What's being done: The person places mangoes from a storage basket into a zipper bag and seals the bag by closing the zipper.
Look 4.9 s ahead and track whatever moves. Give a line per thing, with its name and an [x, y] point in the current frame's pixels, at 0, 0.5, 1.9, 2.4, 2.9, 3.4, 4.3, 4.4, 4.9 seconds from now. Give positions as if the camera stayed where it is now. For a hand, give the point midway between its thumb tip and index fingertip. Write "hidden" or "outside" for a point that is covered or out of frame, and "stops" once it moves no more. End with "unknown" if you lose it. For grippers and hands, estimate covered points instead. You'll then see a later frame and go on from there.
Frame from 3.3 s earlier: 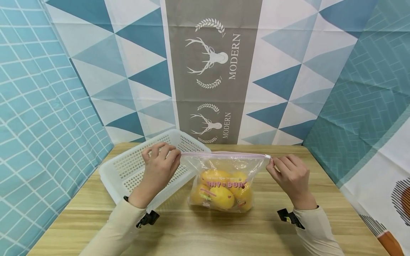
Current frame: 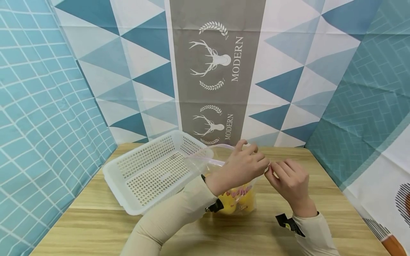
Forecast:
clear zipper bag of mangoes: [233, 188] [232, 189] [228, 187] stops
left hand: [261, 164] [257, 164] [242, 163] [231, 163] [218, 162] [206, 160] [192, 158] [190, 158] [184, 158]

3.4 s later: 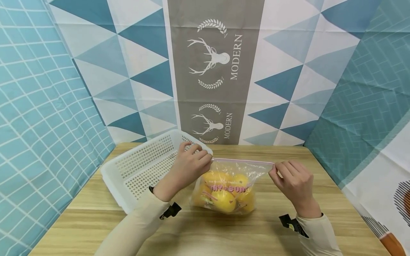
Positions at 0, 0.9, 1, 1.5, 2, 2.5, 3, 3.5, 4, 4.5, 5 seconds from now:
clear zipper bag of mangoes: [225, 185] [225, 184] [225, 184] [226, 184] [226, 184] [225, 184] [225, 183] [226, 183] [230, 191] stops
left hand: [205, 160] [191, 158] [189, 158] [183, 157] [181, 158] [182, 157] [183, 155] [183, 153] [185, 155] [191, 154] [194, 149]
right hand: [275, 168] [275, 166] [275, 166] [276, 166] [276, 166] [275, 165] [273, 163] [272, 162] [277, 162] [274, 160] [269, 156]

